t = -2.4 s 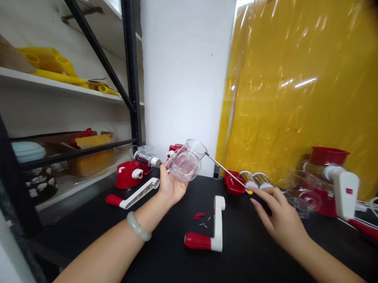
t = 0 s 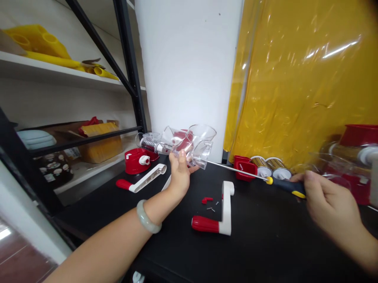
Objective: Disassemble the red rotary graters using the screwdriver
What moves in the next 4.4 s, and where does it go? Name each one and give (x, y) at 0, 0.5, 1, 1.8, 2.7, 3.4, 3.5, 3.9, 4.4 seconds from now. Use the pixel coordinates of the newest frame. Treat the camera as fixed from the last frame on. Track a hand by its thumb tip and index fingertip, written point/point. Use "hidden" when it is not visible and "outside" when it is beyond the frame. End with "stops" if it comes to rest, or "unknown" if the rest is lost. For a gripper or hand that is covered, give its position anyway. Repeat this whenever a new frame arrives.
clear plastic grater housing: (190, 145) (188, 145) (182, 142) (183, 141) stops
black and yellow screwdriver: (269, 181) (270, 175) (262, 170) (260, 178) (259, 173) (261, 177) (263, 172) (261, 175) (265, 175)
left hand: (182, 150)/(183, 147) (181, 150)/(179, 148) (179, 148)/(172, 144) (178, 150)/(172, 144) (179, 149)/(172, 144) (179, 149)/(170, 142) (181, 149)/(172, 142) stops
right hand: (299, 175)/(290, 185) (295, 174)/(300, 171) (291, 174)/(297, 166) (292, 169)/(281, 189) (296, 172)/(277, 171) (286, 173)/(277, 174) (288, 178)/(289, 164) (284, 175)/(283, 173) (292, 168)/(283, 174)

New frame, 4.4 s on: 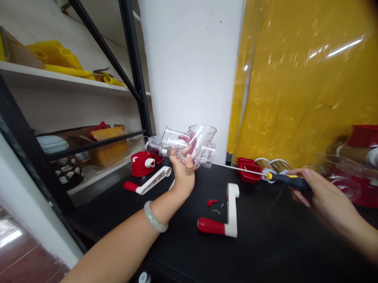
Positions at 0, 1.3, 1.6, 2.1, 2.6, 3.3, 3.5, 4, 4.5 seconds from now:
black and yellow screwdriver: (270, 176) (273, 175) (272, 173) (276, 173) (278, 173) (272, 185) (270, 189) (269, 196) (270, 198)
left hand: (188, 152)/(178, 146) (189, 154)/(182, 148) (190, 154)/(181, 147) (192, 156)/(181, 146) (194, 156)/(183, 147) (192, 155)/(182, 146) (190, 155)/(182, 146) (192, 156)/(183, 147) (194, 157)/(182, 146)
right hand: (297, 170)/(289, 175) (314, 166)/(289, 168) (301, 177)/(298, 165) (306, 177)/(302, 165) (312, 176)/(303, 167) (287, 179)/(292, 199) (282, 196)/(283, 199) (279, 199)/(268, 196) (275, 211)/(271, 197)

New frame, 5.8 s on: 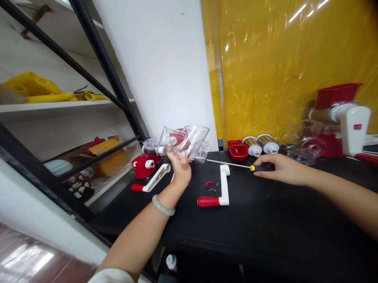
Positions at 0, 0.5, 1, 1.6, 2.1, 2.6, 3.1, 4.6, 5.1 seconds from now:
clear plastic grater housing: (187, 143) (197, 147) (194, 144) (188, 142) (190, 142) (187, 141) (184, 141) (180, 120) (179, 122)
black and yellow screwdriver: (252, 168) (258, 169) (259, 164) (256, 164) (255, 165) (253, 165) (249, 162) (228, 167) (225, 169)
left hand: (183, 151)/(172, 143) (191, 151)/(185, 142) (183, 146)/(191, 141) (182, 146)/(186, 140) (183, 147)/(187, 141) (183, 147)/(186, 143) (179, 147)/(183, 142) (193, 133)/(175, 125) (195, 142)/(174, 130)
right hand: (254, 174)/(255, 172) (264, 174)/(261, 172) (260, 169)/(262, 168) (256, 168)/(258, 168) (255, 169)/(257, 168) (254, 172)/(254, 168) (255, 170)/(250, 165) (235, 180)/(227, 177) (221, 178)/(226, 175)

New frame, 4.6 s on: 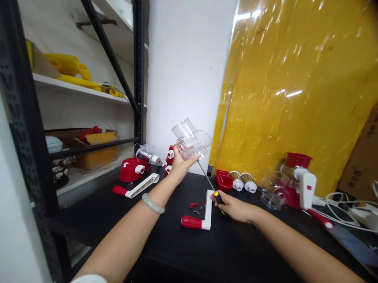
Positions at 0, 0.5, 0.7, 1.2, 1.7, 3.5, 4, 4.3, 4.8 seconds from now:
clear plastic grater housing: (191, 141) (189, 143) (188, 144) (187, 145) (187, 146) (194, 170) (189, 164) (187, 162) (181, 157)
black and yellow screwdriver: (216, 193) (210, 194) (210, 192) (211, 194) (212, 194) hidden (243, 194) (248, 204) (258, 224)
left hand: (199, 155)/(184, 143) (198, 163)/(182, 146) (197, 163)/(180, 147) (198, 164)/(182, 150) (198, 165)/(182, 149) (197, 193)/(186, 173) (195, 182)/(182, 171) (193, 177)/(182, 167) (187, 172)/(175, 164)
right hand: (219, 208)/(213, 202) (208, 203)/(213, 201) (211, 195)/(210, 197) (218, 211)/(219, 207) (222, 214)/(218, 205) unknown

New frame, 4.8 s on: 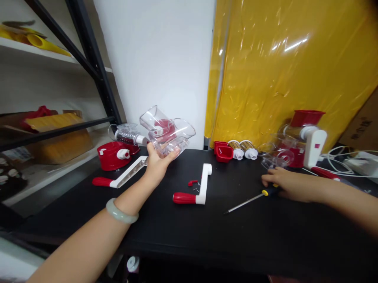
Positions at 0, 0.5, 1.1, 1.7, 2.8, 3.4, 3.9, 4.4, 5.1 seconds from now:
clear plastic grater housing: (167, 132) (134, 124) (135, 125) (167, 137) (174, 139) (178, 143) (182, 147) (181, 147) (177, 146)
black and yellow screwdriver: (265, 193) (258, 194) (258, 194) (258, 194) (236, 176) (238, 175) (238, 174) (236, 174) (229, 175)
white crank with red grip: (201, 192) (201, 196) (185, 159) (189, 156) (189, 156) (189, 156) hidden hidden hidden
left hand: (178, 150)/(162, 142) (163, 140)/(132, 133) (163, 140)/(133, 132) (155, 139)/(173, 139) (166, 143)/(176, 144) (176, 151)/(174, 142) (189, 165)/(179, 149) (188, 163)/(179, 151) (184, 160)/(175, 152)
right hand: (286, 191)/(269, 191) (203, 188)/(205, 190) (189, 153)/(190, 156) (242, 179)/(235, 172) (238, 185)/(235, 181) (240, 187)/(237, 185) (239, 187)/(235, 180) (237, 187)/(243, 182) (240, 184)/(236, 172)

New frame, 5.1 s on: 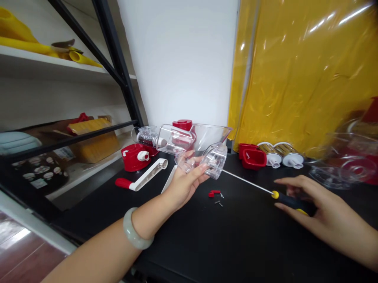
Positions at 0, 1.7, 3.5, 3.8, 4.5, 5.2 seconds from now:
clear plastic grater housing: (196, 148) (189, 144) (188, 143) (188, 144) (189, 144) (201, 82)
black and yellow screwdriver: (275, 194) (268, 181) hidden (265, 181) (263, 182) (260, 186)
left hand: (205, 165)/(194, 154) (198, 160)/(188, 152) (195, 159)/(185, 149) (195, 159)/(185, 150) (195, 159)/(185, 151) (210, 101)/(186, 102)
right hand: (282, 202)/(275, 184) (313, 173)/(291, 178) unknown

